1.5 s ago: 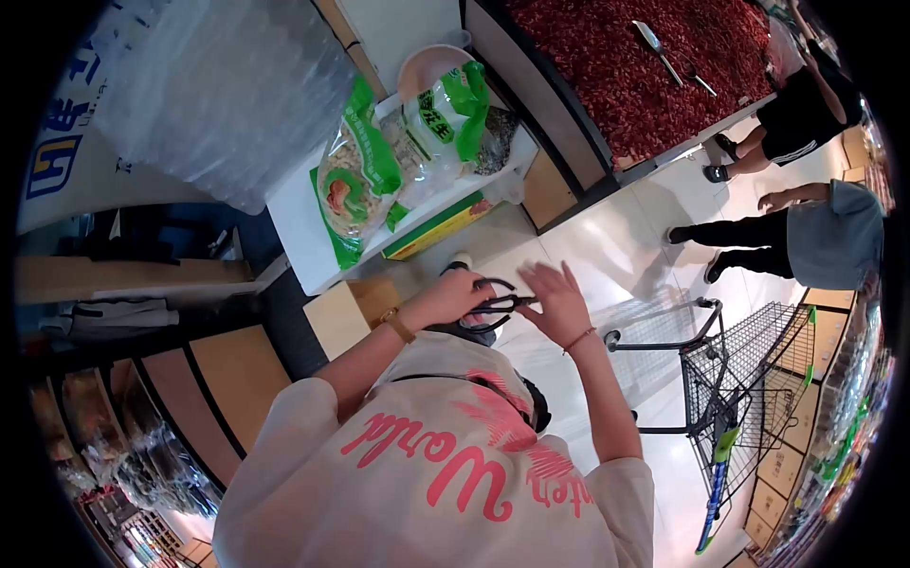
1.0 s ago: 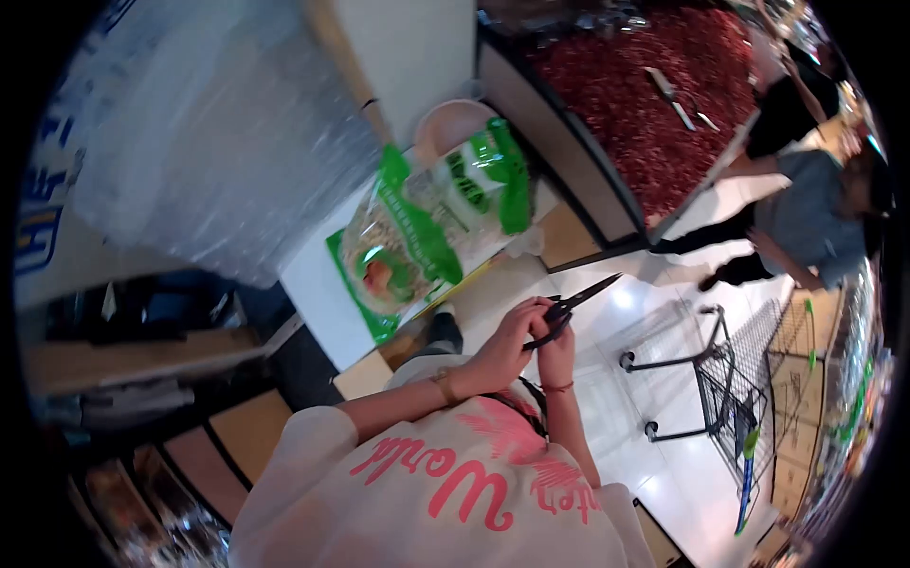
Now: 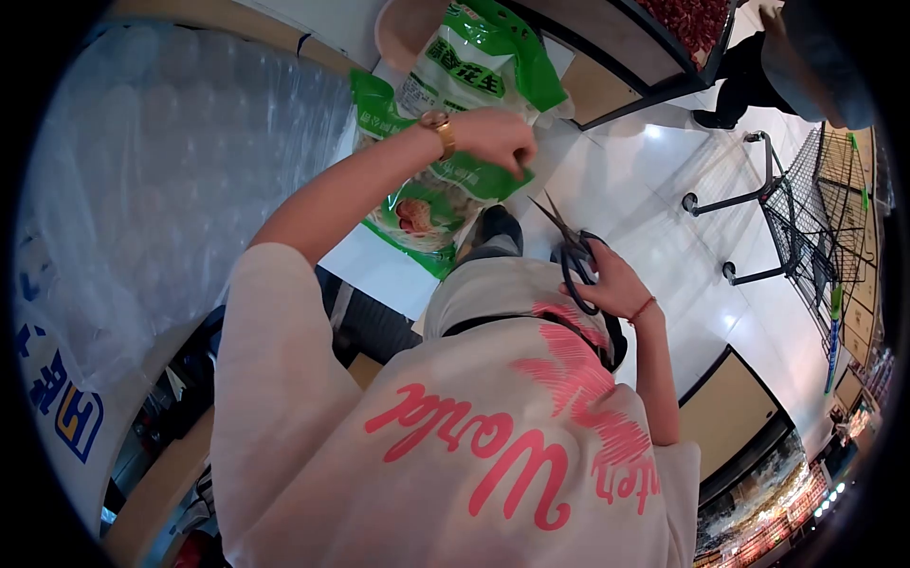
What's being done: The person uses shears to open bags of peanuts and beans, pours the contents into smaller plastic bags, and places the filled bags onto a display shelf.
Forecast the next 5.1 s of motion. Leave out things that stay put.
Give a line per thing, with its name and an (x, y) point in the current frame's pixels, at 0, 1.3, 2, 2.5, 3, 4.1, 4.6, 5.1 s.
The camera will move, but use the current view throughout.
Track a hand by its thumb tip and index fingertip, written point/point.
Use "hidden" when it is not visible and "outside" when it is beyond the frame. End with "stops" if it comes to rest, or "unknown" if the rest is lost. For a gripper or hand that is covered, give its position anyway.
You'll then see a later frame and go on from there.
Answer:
black shears: (573, 244) (527, 196) (535, 202) (536, 193) (536, 194) (536, 187) (529, 181) (522, 171)
left hand: (516, 171)/(512, 158) (515, 157)/(515, 150) (520, 157)/(519, 151) (525, 156)/(520, 147) (528, 156)/(524, 150) (530, 159)/(523, 150) (527, 155)/(520, 146) (520, 144)/(514, 139)
right hand: (558, 283)/(579, 241) (516, 208)/(540, 196) (526, 226)/(555, 195) (531, 226)/(564, 206) (527, 216)/(563, 205) (533, 209)/(569, 196) (516, 209)/(556, 186) (508, 190)/(545, 178)

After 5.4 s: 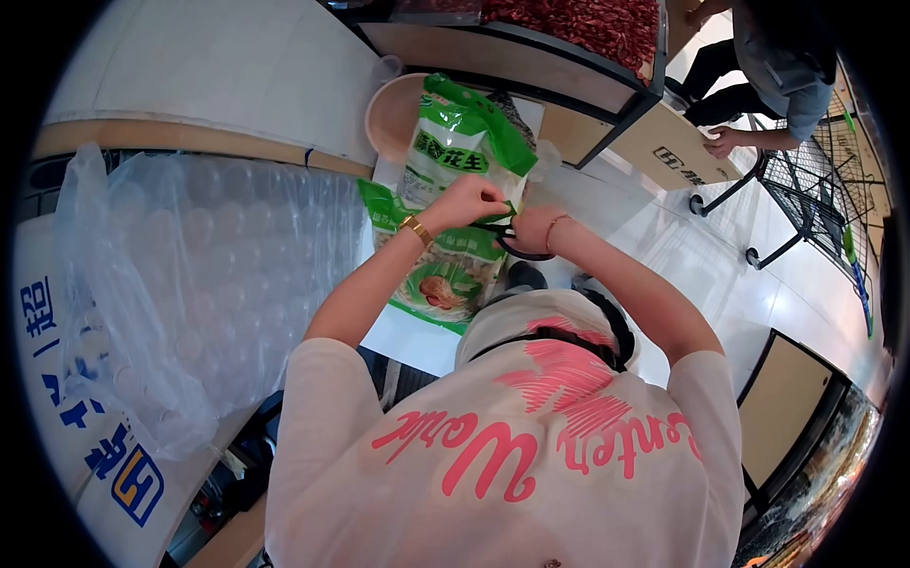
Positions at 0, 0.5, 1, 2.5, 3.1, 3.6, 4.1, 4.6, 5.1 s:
black shears: (506, 233) (554, 234) (491, 228) (522, 236) (490, 227) (500, 233) (485, 229) (470, 221) (455, 212)
green and clear peanut bag: (442, 266) (434, 261) (426, 264) (427, 260) (423, 262) (423, 263) (423, 263) (418, 263) (413, 264)
left hand: (504, 207)/(500, 206) (447, 195)/(444, 199) (485, 198)/(479, 193) (462, 196)/(460, 194) (462, 199)/(460, 196) (460, 198)/(459, 195) (460, 198)/(458, 196) (452, 196)/(449, 192) (432, 175)/(432, 176)
right hand: (497, 249)/(528, 235) (548, 259)/(569, 234) (484, 250)/(519, 220) (521, 258)/(535, 231) (487, 241)/(503, 216) (494, 257)/(526, 227) (477, 246)/(513, 233) (461, 236)/(503, 221) (440, 220)/(470, 203)

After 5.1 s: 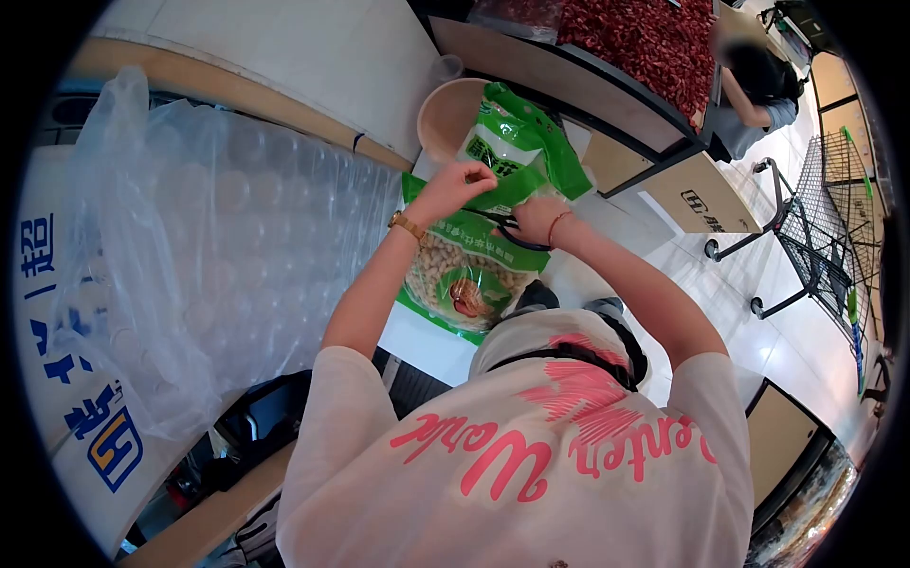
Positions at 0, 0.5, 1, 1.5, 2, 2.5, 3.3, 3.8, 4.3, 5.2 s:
black shears: (506, 224) (500, 222) (508, 228) (503, 224) (500, 227) (485, 227) (641, 224) (748, 202) (737, 211) (684, 191)
green plastic strip: (512, 187) (516, 185) (525, 203) hidden hidden hidden hidden hidden hidden hidden
left hand: (495, 184)/(493, 184) (498, 179)/(497, 177) (474, 204)/(472, 197) (472, 201)/(469, 197) (473, 202)/(470, 199) (470, 195)/(468, 189) (510, 156)/(513, 152) (721, 267)/(710, 234) (715, 209)/(715, 196) (665, 176)/(666, 180)
right hand: (493, 230)/(519, 218) (488, 241)/(508, 203) (497, 246)/(510, 211) (494, 245)/(528, 210) (489, 238)/(522, 222) (476, 234)/(501, 222) (625, 232)/(635, 225) (738, 222)/(737, 202) (748, 227)/(747, 203) (777, 217)/(773, 228)

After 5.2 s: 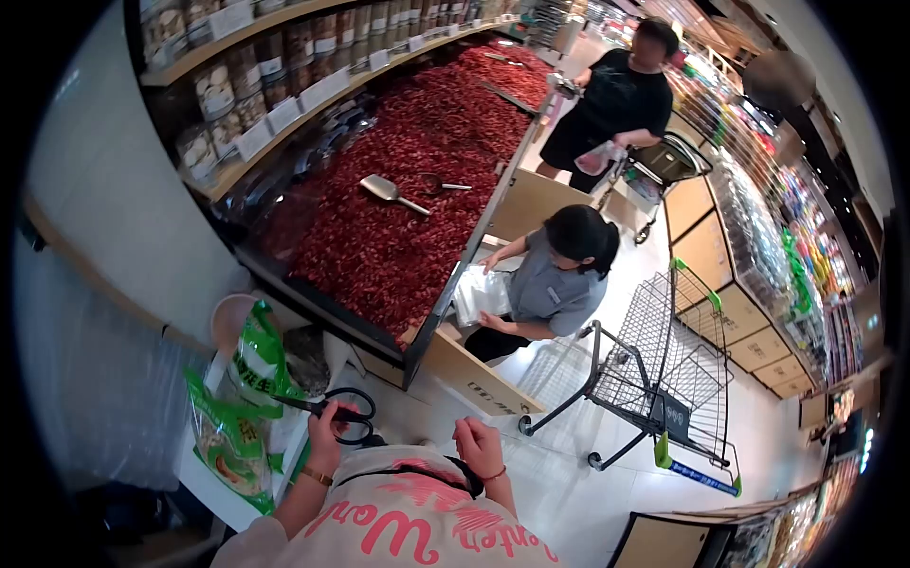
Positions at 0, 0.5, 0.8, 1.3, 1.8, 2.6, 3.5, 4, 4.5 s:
black shears: (333, 412) (341, 402) (316, 390) (262, 400) (243, 383) (266, 369) (316, 392) stops
left hand: (331, 397)/(337, 399) (337, 388)/(343, 392) (307, 380)/(315, 380) (259, 392)/(267, 398) (245, 354)/(244, 367) (257, 366)/(250, 356) (438, 435)/(441, 422) (571, 426)/(583, 422) unknown
right hand: (458, 423)/(456, 433) (484, 434)/(477, 441) (478, 447)/(472, 451) (482, 430)/(480, 438) (484, 433)/(481, 445) (552, 431)/(542, 433) (821, 462)/(832, 437) (828, 442)/(837, 426) unknown

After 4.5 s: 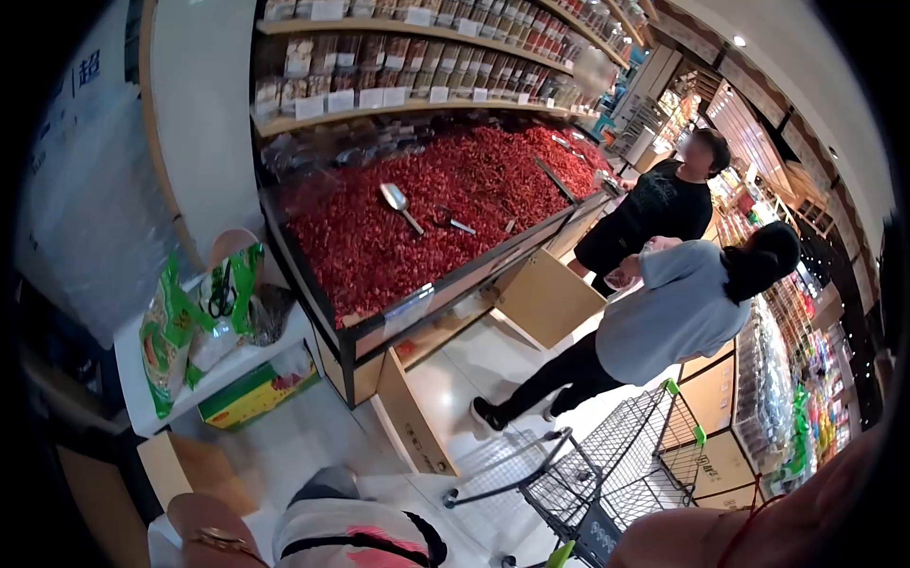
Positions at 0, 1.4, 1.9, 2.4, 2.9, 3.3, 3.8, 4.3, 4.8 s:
black shears: (222, 291) (243, 314) (258, 314) (205, 318) (198, 319) (192, 317) (188, 319) (187, 313) (186, 305)
green and clear peanut bag: (168, 338) (168, 338) (174, 341) (172, 337) (166, 328) (165, 323) (162, 318) (160, 312) (157, 305)
green plastic strip: hidden (164, 268) (197, 280) (200, 275) (186, 281) (186, 283) (185, 285) (191, 280) (196, 259)

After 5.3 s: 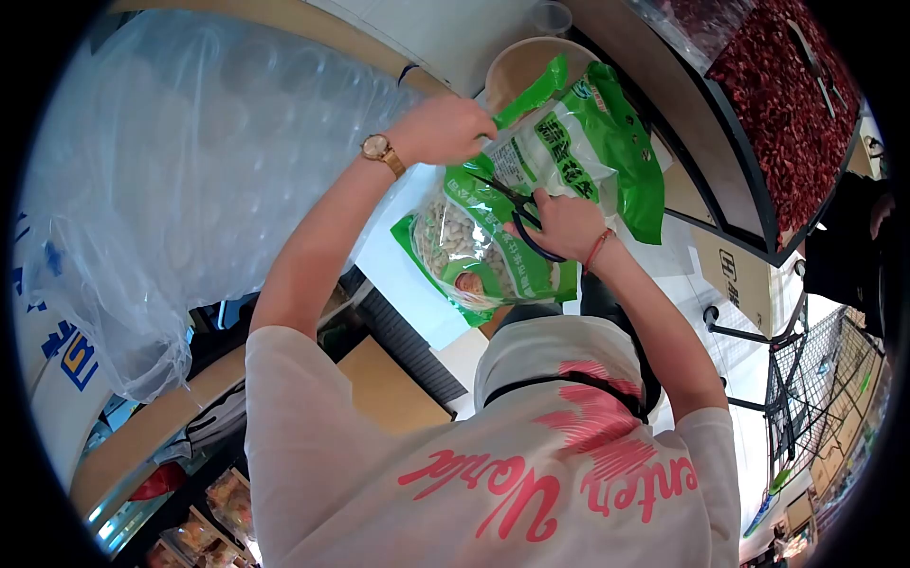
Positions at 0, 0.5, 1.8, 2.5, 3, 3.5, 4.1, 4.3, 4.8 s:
black shears: (520, 207) (508, 198) (488, 177) (486, 165) (473, 153) (600, 195) (643, 311) (634, 314) (654, 305)
green and clear peanut bag: (478, 244) (476, 240) (496, 237) stops
green plastic strip: (529, 97) (518, 125) (453, 118) (453, 108) (439, 103) (341, 156) (401, 299) (392, 304) (376, 321)
left hand: (479, 137)/(488, 130) (480, 156)/(475, 150) (474, 130)/(468, 122) (480, 127)/(473, 118) (477, 111)/(463, 110) (403, 164)/(409, 146) (437, 313)/(438, 318) (429, 308)/(423, 318) (447, 279)/(440, 272)
right hand: (509, 225)/(548, 205) (494, 210)/(531, 196) (459, 175)/(499, 166) (457, 168)/(498, 146) (443, 154)/(492, 142) (573, 186)/(592, 194) (644, 303)/(639, 312) (628, 310)/(632, 315) (644, 293)/(645, 304)

